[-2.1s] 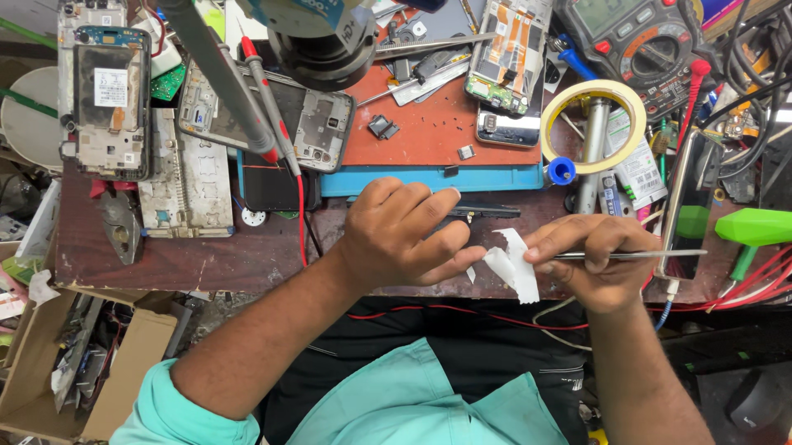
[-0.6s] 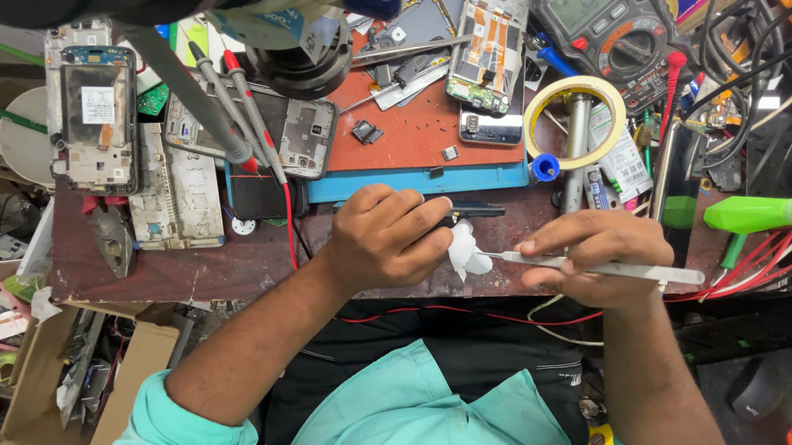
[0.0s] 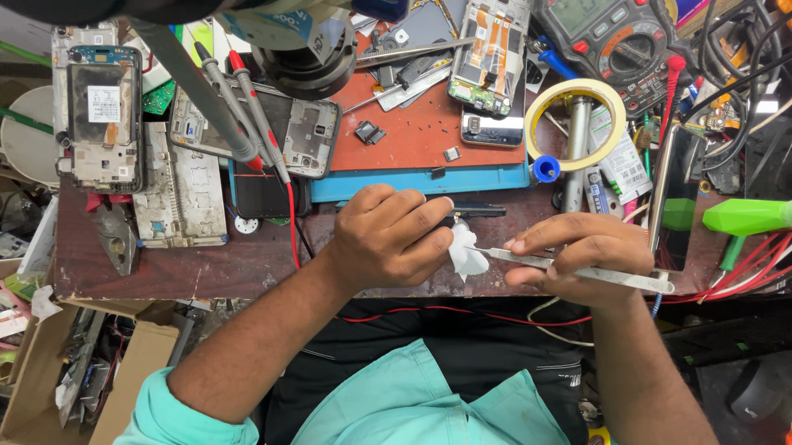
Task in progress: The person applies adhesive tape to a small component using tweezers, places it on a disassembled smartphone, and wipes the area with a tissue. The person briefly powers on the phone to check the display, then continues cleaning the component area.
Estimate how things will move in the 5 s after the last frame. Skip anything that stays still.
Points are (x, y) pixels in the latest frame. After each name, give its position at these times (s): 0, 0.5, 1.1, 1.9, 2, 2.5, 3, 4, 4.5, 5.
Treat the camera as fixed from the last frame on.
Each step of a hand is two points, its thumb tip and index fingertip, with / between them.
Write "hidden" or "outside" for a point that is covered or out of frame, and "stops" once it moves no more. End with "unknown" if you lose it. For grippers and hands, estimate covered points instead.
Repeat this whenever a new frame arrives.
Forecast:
metal tweezers: (572, 268) (571, 258) (561, 238) (567, 242) (564, 237) (539, 229) (502, 243) hidden hidden hidden
white tissue: (467, 251) (469, 247) (465, 245) (461, 244) (462, 244) (457, 269) (453, 274) (440, 259) (444, 244) (447, 232)
left hand: (449, 237)/(440, 233) (471, 252)/(440, 235) (445, 230)/(452, 230) (462, 238)/(445, 232) (463, 241)/(446, 232) (472, 263)/(444, 242) (468, 280)/(429, 241) (451, 248)/(436, 232) (453, 238)/(440, 218) (468, 252)/(455, 206)
right hand: (511, 275)/(560, 266) (517, 262)/(562, 257) (515, 251)/(532, 241) (523, 253)/(531, 236) (524, 247)/(533, 232) (525, 219)/(532, 247) (498, 224)/(515, 265) (443, 266)/(456, 232) (454, 249)/(456, 232) (450, 240)/(458, 227)

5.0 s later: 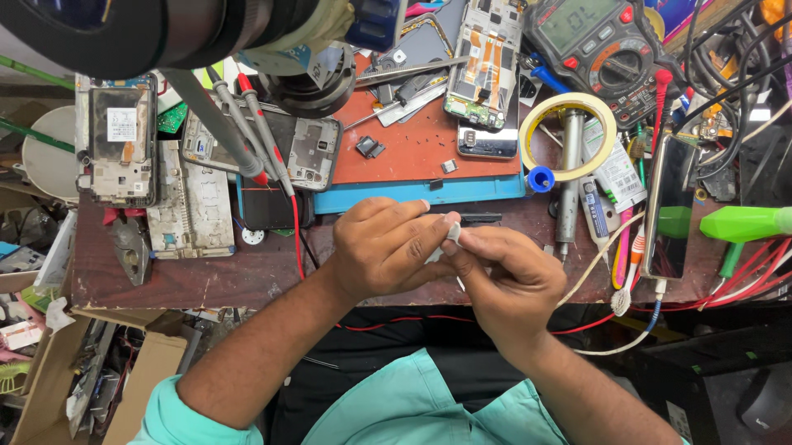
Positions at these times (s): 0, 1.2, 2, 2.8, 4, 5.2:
white tissue: (447, 241) (409, 233) (443, 228) (450, 231) (440, 230) (452, 223)
green spray bottle: (750, 224) (763, 216) (518, 285) (488, 267) (767, 213) (768, 228)
left hand: (468, 260)/(453, 215) (401, 217)/(414, 213) (427, 216)/(436, 210) (443, 224)/(442, 214) (426, 216)/(432, 215) (442, 214)/(440, 205)
right hand: (450, 249)/(457, 236) (774, 218)/outside (498, 265)/(513, 193) (462, 255)/(497, 196) outside (448, 228)/(450, 210)

